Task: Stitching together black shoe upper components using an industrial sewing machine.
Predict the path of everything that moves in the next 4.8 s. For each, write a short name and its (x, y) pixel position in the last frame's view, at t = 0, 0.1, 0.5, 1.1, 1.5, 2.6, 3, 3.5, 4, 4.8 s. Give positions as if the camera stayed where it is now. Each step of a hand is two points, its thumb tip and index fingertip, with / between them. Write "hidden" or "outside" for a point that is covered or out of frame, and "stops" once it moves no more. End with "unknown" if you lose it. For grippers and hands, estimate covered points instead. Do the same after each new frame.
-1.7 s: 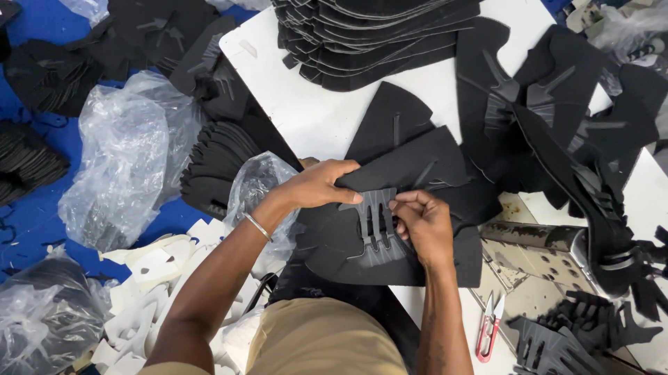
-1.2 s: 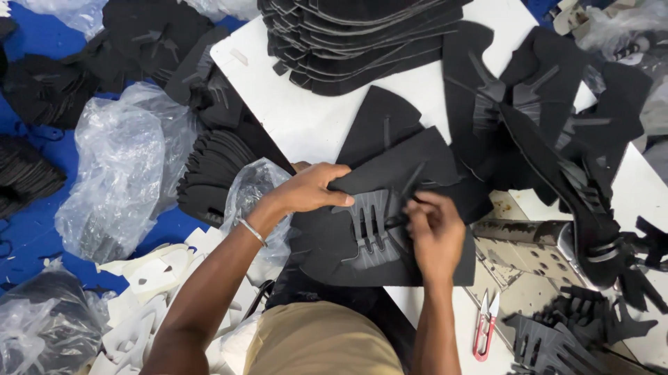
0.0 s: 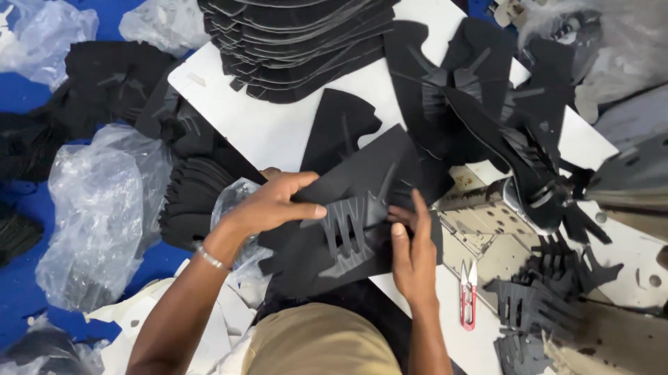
black shoe upper: (344, 219) (349, 232) (403, 277) (464, 300) (464, 294) (468, 280) (478, 277) (497, 252) (488, 239) (482, 198)
grey slotted overlay piece: (347, 229) (346, 249) (391, 298) (454, 319) (455, 311) (458, 292) (463, 290) (481, 267) (478, 243) (509, 209)
left hand: (324, 215)/(324, 199) (325, 228)/(332, 204) (385, 279)/(391, 254) (460, 302)/(463, 280) (462, 294)/(461, 278) (473, 279)/(468, 255) (495, 281)/(525, 239) (524, 258)/(523, 249) (519, 232)/(513, 227) (534, 200)/(532, 193)
right hand: (396, 225)/(412, 196) (405, 234)/(423, 199) (420, 304)/(429, 272) (465, 331)/(488, 308) (465, 322)/(486, 299) (467, 302)/(488, 279) (465, 297)/(488, 276) (485, 282)/(514, 264) (486, 261)/(511, 244) (529, 221)/(556, 214)

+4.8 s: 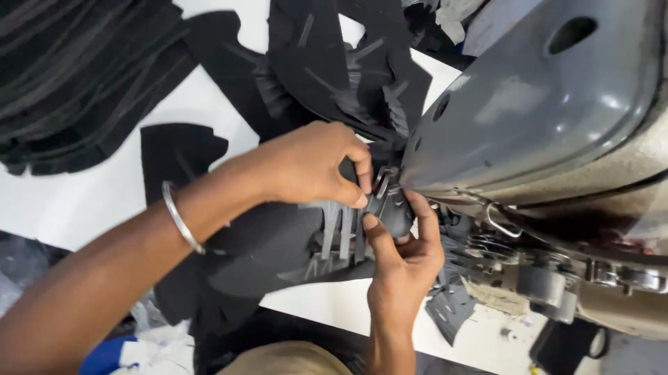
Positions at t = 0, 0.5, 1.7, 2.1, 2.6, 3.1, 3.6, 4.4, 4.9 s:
black shoe upper: (308, 224) (314, 219) (306, 210) (300, 210) (290, 209) (298, 208) (299, 209) (298, 205) (302, 225)
grey slotted overlay piece: (342, 221) (347, 222) (340, 221) (329, 225) (318, 220) (323, 217) (323, 220) (325, 215) (327, 225)
left hand: (355, 207)/(359, 191) (364, 209)/(364, 182) (353, 261)/(367, 244) (363, 264)/(360, 251) (335, 271)/(347, 243) (341, 264)/(349, 239) (348, 262)/(348, 242) (345, 260)/(352, 228) (349, 226)/(348, 188)
right hand: (372, 222)/(402, 193) (381, 226)/(424, 203) (387, 247)/(399, 219) (371, 244)/(379, 214) (365, 242)/(375, 211) (378, 252)/(377, 233) (376, 253)/(368, 231) (360, 239)/(381, 213) (356, 235)/(385, 210)

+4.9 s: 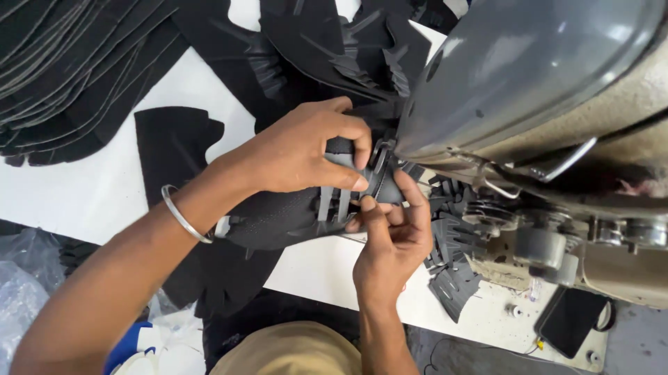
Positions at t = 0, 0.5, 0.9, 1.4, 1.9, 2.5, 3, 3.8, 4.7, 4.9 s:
black shoe upper: (313, 193) (316, 179) (324, 174) (361, 181) (371, 182) (354, 155) (354, 155) (354, 155) (396, 198) (369, 196)
grey slotted overlay piece: (339, 187) (348, 172) (357, 163) (383, 199) (388, 197) (377, 185) (377, 185) (377, 185) hidden hidden
black shoe upper with grey overlays: (329, 52) (329, 52) (329, 52) (329, 52) (329, 52) (329, 52) (208, 58) (219, 71) (274, 73) (274, 73)
red thread snips: hidden hidden hidden hidden hidden hidden (344, 296) (245, 183) (410, 262) (410, 262)
left hand: (361, 188)/(359, 151) (363, 165)/(364, 144) (369, 150)/(376, 139) (376, 188)/(377, 172) (369, 174)/(370, 156) (286, 151)/(276, 115) (302, 143)/(277, 125) (282, 156)/(266, 135) (379, 172)/(389, 143) (374, 173)/(372, 160)
right hand: (368, 200)/(396, 175) (380, 181)/(402, 166) (384, 181)/(407, 161) (427, 255)/(472, 220) (419, 256)/(465, 217) (396, 276)/(416, 244) (380, 261)/(376, 248) (297, 155)/(289, 181) (496, 233)/(532, 218) (437, 206)/(450, 185)

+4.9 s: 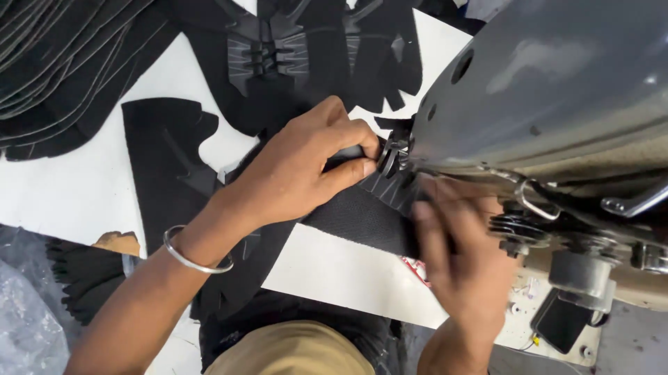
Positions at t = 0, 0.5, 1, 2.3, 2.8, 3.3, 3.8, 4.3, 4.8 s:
black shoe upper: (365, 193) (362, 191) (366, 184) (354, 165) stops
left hand: (372, 169)/(370, 155) (367, 173)/(364, 150) (383, 145)/(412, 120) (361, 177)/(354, 130) (374, 173)/(364, 127) (370, 180)/(363, 119) (362, 179)/(357, 116) (371, 177)/(358, 119) (363, 168)/(361, 112)
right hand: (437, 205)/(453, 183) (406, 190)/(406, 158) (358, 220)/(398, 182) (412, 181)/(415, 180) (408, 176)/(401, 184) (396, 176)/(394, 188) (396, 181)/(393, 186) (424, 187)/(410, 189) (400, 177)/(395, 186)

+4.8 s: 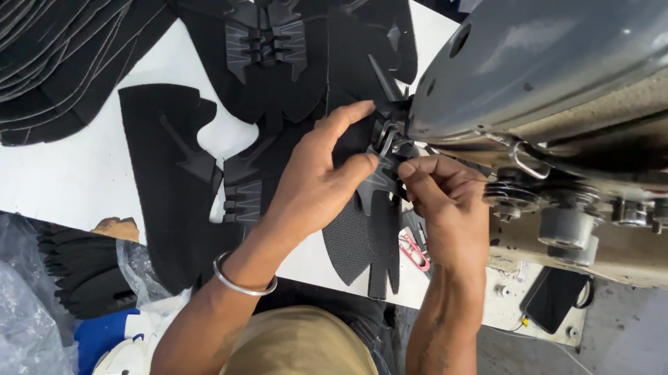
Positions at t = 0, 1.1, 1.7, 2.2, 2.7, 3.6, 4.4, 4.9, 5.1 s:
black shoe upper: (363, 156) (364, 159) (336, 167) (343, 165) (345, 165) (371, 168) (365, 166) stops
grey slotted overlay piece: (378, 177) (375, 181) (358, 166) (365, 149) (365, 147) (373, 175) stops
left hand: (372, 157)/(369, 104) (378, 166)/(369, 120) (364, 149)/(392, 107) (386, 149)/(384, 137) (386, 146)/(413, 141) (366, 164)/(368, 116) (361, 155)/(358, 125) (360, 170)/(363, 155) (360, 166)/(363, 155)
right hand: (406, 166)/(401, 176) (402, 168)/(413, 137) (374, 176)/(400, 140) (380, 169)/(418, 147) (378, 166)/(410, 143) (412, 255)/(473, 224) (419, 239)/(452, 185) stops

